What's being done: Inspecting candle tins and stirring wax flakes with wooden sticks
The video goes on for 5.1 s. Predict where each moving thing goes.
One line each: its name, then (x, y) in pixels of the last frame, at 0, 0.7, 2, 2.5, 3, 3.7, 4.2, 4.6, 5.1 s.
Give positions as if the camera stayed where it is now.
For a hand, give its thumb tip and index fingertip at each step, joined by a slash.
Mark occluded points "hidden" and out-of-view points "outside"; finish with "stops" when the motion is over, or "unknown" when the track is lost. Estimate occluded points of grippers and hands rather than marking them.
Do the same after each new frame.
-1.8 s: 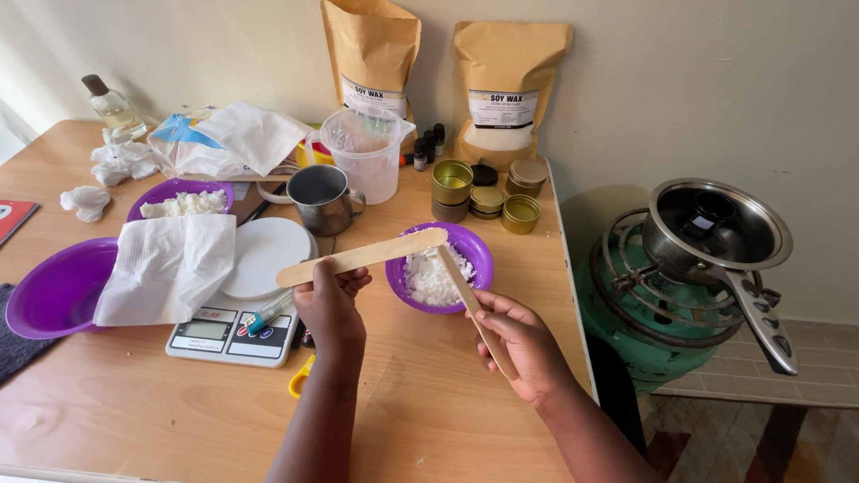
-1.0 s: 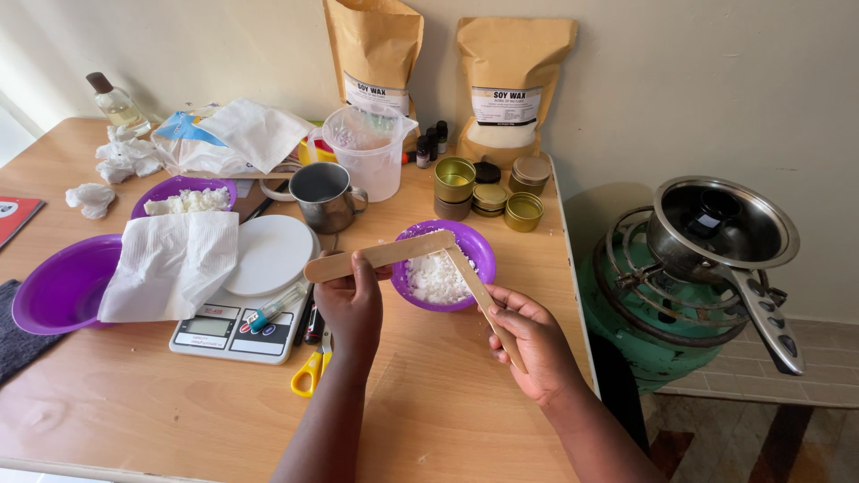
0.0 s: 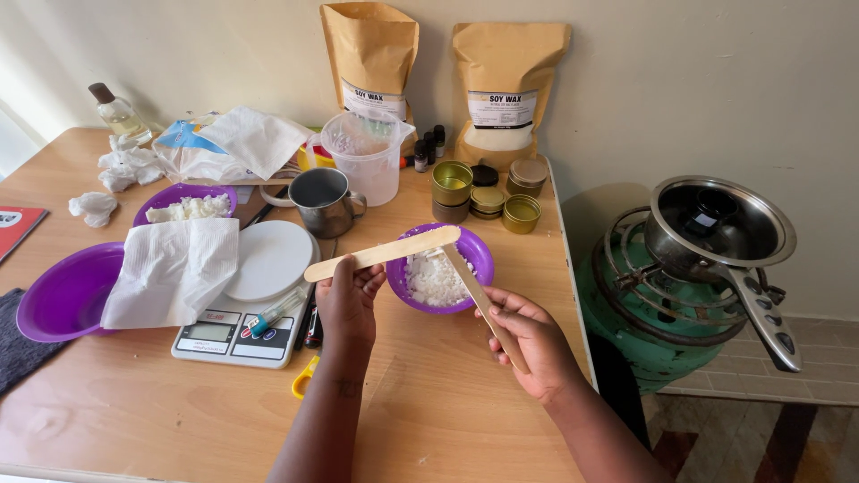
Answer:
wooden craft stick: (383, 252) (371, 258) (366, 255) (381, 258) (393, 245) (401, 245) (410, 243) (370, 210) (370, 210)
wooden craft stick: (485, 305) (488, 307) (480, 284) (483, 273) (490, 264) (457, 296) (459, 283) (460, 278) (412, 248)
small purple bowl of wax flakes: (439, 270) (439, 270) (439, 270) (439, 270) (439, 270) (439, 270) (439, 270) (441, 265) (396, 232)
left hand: (354, 255)/(355, 261) (343, 259)/(340, 266) (344, 258)/(347, 263) (341, 258)/(347, 245) (358, 257)/(359, 254) (348, 245)/(381, 244) (343, 262)/(372, 265) (382, 299)/(423, 288) (337, 283)/(366, 271)
right hand: (493, 313)/(481, 291) (490, 311)/(474, 293) (492, 315)/(489, 278) (494, 306)/(489, 273) (496, 300)/(492, 278) (500, 318)/(489, 307) (512, 260)/(499, 235) (528, 229)/(494, 249) (493, 207)/(453, 219)

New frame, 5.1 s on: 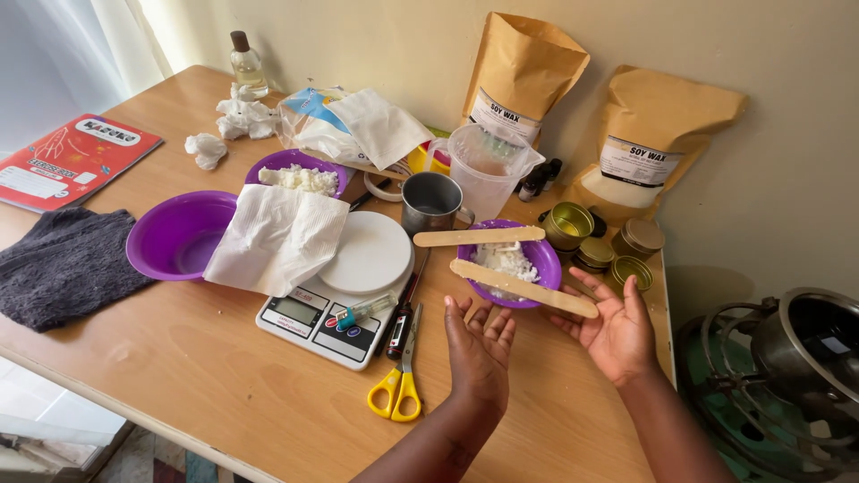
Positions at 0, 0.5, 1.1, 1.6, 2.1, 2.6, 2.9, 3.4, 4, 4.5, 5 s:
wooden craft stick: (523, 288) (530, 279) (530, 279) (518, 321) (528, 262) stops
white paper napkin: (278, 240) (278, 240) (278, 240) (278, 240) (278, 240) (281, 233) (358, 217) (588, 396) (528, 376) (538, 392) (538, 392)
black probe thermometer: (400, 330) (400, 330) (400, 330) (400, 330) (400, 330) (400, 330) (400, 330) (400, 330) (400, 330) (398, 338) (417, 334)
left hand: (444, 305)/(470, 298) (446, 294)/(466, 293) (504, 306)/(477, 302) (504, 321)/(480, 301) (502, 297)/(484, 294) (318, 270)/(313, 255) (385, 254)/(397, 248) outside/(690, 397) (622, 436)/(609, 392) (429, 377)/(390, 353) (433, 399)/(404, 372)
right hand: (633, 274)/(573, 270) (648, 299)/(607, 289) (704, 441)/(677, 417) (535, 376)/(554, 343) (558, 281)/(564, 241) (642, 408)/(629, 379) (655, 429)/(630, 401) (737, 430)/(645, 391) (686, 464)/(635, 450) outside/(647, 479) outside

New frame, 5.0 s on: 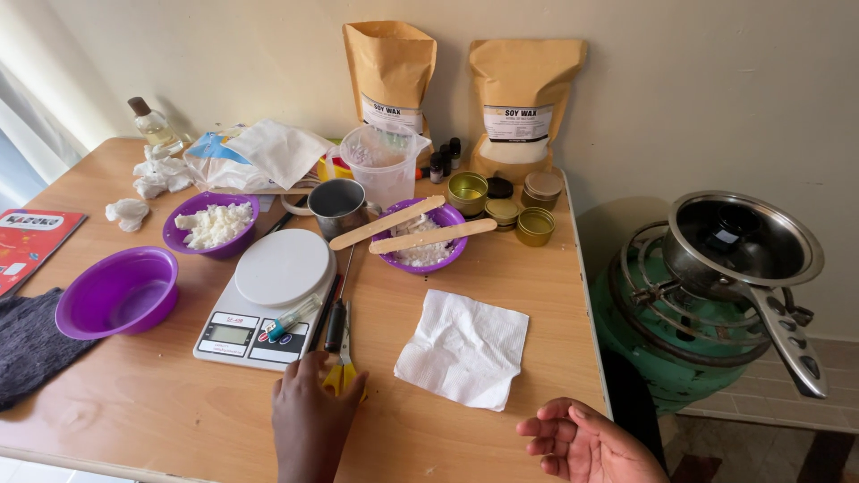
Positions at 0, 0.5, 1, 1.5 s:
yellow-handled scissors: (344, 361) (359, 371) (355, 352) (354, 339)
black probe thermometer: (337, 325) (337, 325) (353, 318) (351, 309)
left hand: (361, 377)/(332, 361) (365, 396)/(340, 370) (371, 351)/(346, 340) (371, 364)/(349, 357)
right hand: (575, 409)/(546, 415) (571, 422)/(542, 428) (556, 435)/(535, 443) (553, 437)/(534, 444)

